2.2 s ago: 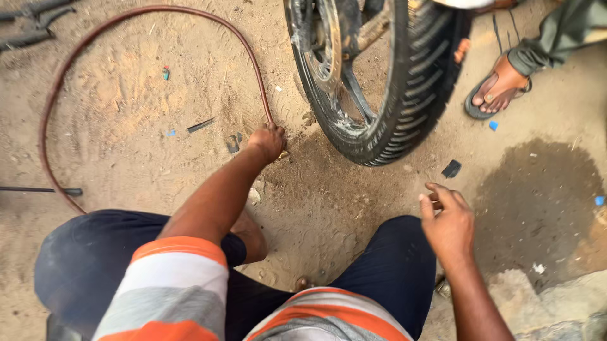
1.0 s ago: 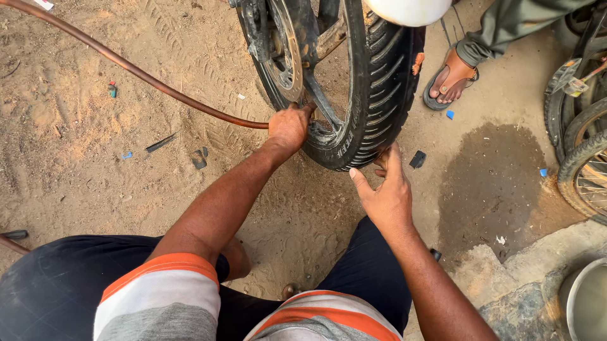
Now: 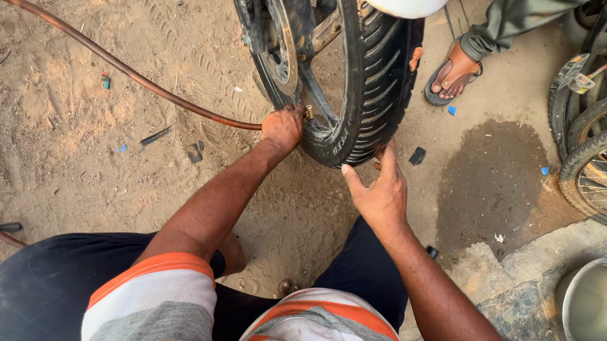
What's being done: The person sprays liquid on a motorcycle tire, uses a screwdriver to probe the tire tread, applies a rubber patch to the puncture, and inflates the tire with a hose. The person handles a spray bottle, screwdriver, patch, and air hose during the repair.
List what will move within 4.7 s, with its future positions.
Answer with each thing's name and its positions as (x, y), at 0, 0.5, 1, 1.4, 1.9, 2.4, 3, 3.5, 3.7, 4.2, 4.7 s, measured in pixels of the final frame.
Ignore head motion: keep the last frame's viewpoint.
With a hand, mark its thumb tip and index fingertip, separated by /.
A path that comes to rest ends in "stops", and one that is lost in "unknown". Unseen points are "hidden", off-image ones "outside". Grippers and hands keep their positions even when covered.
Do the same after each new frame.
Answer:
red-brown air hose: (128, 70) (140, 64) (148, 67) (150, 68) (152, 72) (157, 77) (165, 80) (168, 82) (167, 81) (159, 81) (157, 75)
right hand: (345, 169)/(390, 133) (346, 170)/(390, 133) (339, 169)/(390, 132) (340, 166)/(388, 132) (341, 165)/(383, 131) (340, 165)/(383, 132) (341, 164)/(382, 132) (341, 164)/(380, 133) (341, 164)/(381, 131) (340, 168)/(384, 137) (340, 167)/(379, 141)

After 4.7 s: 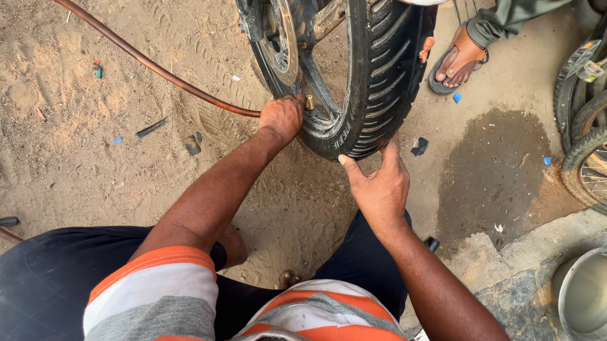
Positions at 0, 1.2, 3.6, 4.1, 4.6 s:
red-brown air hose: (144, 59) (164, 65) hidden outside outside
tire pressure gauge with orange stem: hidden hidden outside (397, 255) (237, 146)
right hand: (340, 159)/(382, 130) (342, 157)/(382, 128) outside (390, 269)/(396, 234) (350, 181)/(354, 176)

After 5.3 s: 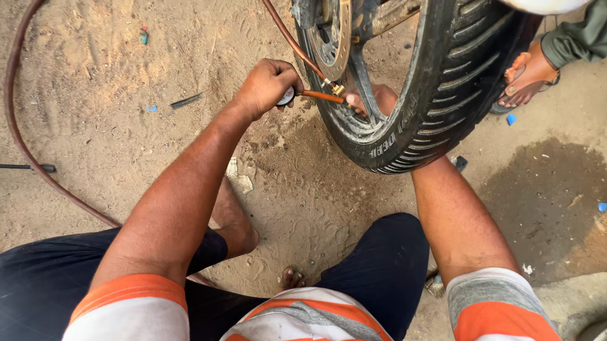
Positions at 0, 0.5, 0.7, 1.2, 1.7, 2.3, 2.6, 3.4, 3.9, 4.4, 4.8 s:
red-brown air hose: (16, 52) (16, 52) (16, 52) (16, 52) outside outside outside hidden hidden hidden hidden
tire pressure gauge with orange stem: (298, 94) (297, 88) (291, 91) (284, 191) (387, 270) (406, 314) (383, 339) outside outside outside (64, 210)
left hand: (294, 78)/(298, 91) (293, 73)/(299, 83) (288, 75)/(295, 84) (301, 180)/(298, 173) (271, 85)/(264, 85) (295, 78)/(277, 88) (267, 74)/(252, 78) outside unknown
right hand: (348, 96)/(348, 99) (349, 94)/(346, 101) (356, 98)/(355, 98) (277, 226)/(293, 196) (385, 295)/(391, 289) (409, 333)/(416, 326) outside outside outside unknown

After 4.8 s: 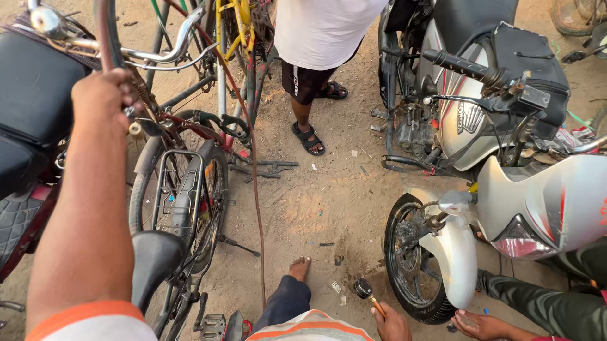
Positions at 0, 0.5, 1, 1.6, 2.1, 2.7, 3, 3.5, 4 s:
red-brown air hose: (228, 76) (323, 256) stops
tire pressure gauge with orange stem: (368, 295) (381, 314) outside outside outside outside outside outside outside
left hand: (122, 76)/(126, 79) (147, 172)/(149, 173) unknown
right hand: (371, 306)/(375, 303) (382, 331)/(385, 331) outside outside outside outside outside outside outside/(453, 337)

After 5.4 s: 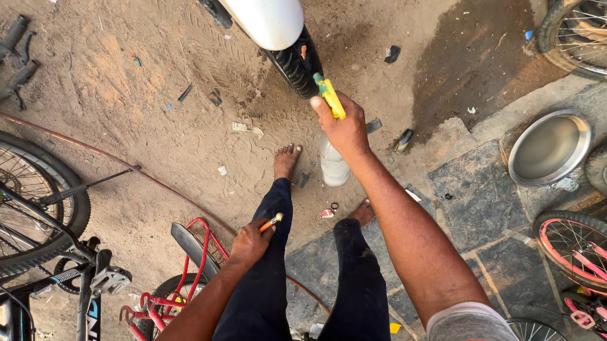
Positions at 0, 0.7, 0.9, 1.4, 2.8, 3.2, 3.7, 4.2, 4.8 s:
tire pressure gauge with orange stem: (264, 227) (260, 213) (275, 209) (312, 171) (307, 236) (310, 252) (307, 239) (312, 223) (304, 213)
spray bottle with yellow-green trigger: (333, 147) (350, 199) (338, 191) (326, 143) (335, 228) (399, 223) (468, 233) (474, 229) (480, 226)
left hand: (273, 228)/(268, 223) (271, 221)/(265, 215) (295, 217)/(283, 197) (338, 179)/(310, 141) (315, 242)/(317, 205) (313, 254)/(309, 241) (313, 236)/(304, 232) (318, 223)/(310, 219) (311, 210)/(305, 204)
right hand: (312, 99)/(321, 102) (341, 166)/(344, 160) (329, 156)/(332, 149) (312, 91)/(322, 93) (360, 225)/(358, 220) (411, 247)/(414, 243) (468, 246)/(474, 247) (468, 241)/(479, 243) (402, 222)/(396, 226)

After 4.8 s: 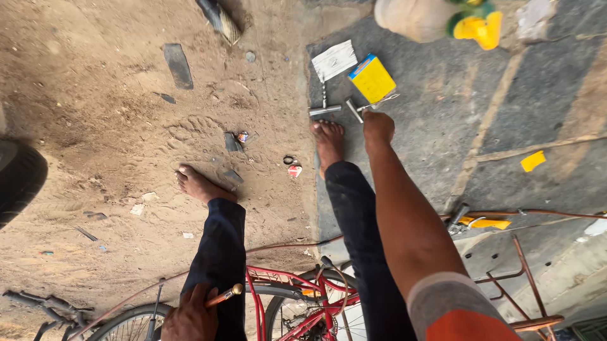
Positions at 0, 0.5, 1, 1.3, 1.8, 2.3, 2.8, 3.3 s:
tire pressure gauge with orange stem: (211, 301) (231, 257) (252, 211) (254, 155) (243, 183) (240, 200) (247, 208) (223, 246)
metal T-handle plug insertion tool: (360, 110) (329, 107) (317, 108) (293, 139) (251, 193) (245, 207) (252, 214) (227, 253)
metal T-handle spiral reamer: (324, 106) (324, 106) (317, 118) (296, 149) (258, 204) (252, 225) (253, 235) (235, 273)
white patch packet: (334, 61) (334, 61) (334, 61) (334, 61) (334, 61) (325, 76) (368, 92) (324, 158)
small yellow and blue box: (372, 79) (372, 79) (372, 79) (372, 79) (372, 79) (372, 79) (372, 79) (310, 148)
left hand: (215, 289)/(205, 286) (235, 249)/(239, 239) (259, 201)/(261, 187) (273, 156)/(260, 142) (260, 176)/(262, 194) (256, 199)/(264, 199) (261, 214)/(269, 209) (240, 245)/(248, 230)
right hand: (365, 108)/(366, 118) (331, 107)/(336, 108) (316, 106)/(325, 99) (278, 150)/(281, 147) (272, 178)/(271, 172) (331, 75)/(332, 65) (372, 94)/(375, 87) (334, 157)/(332, 149)

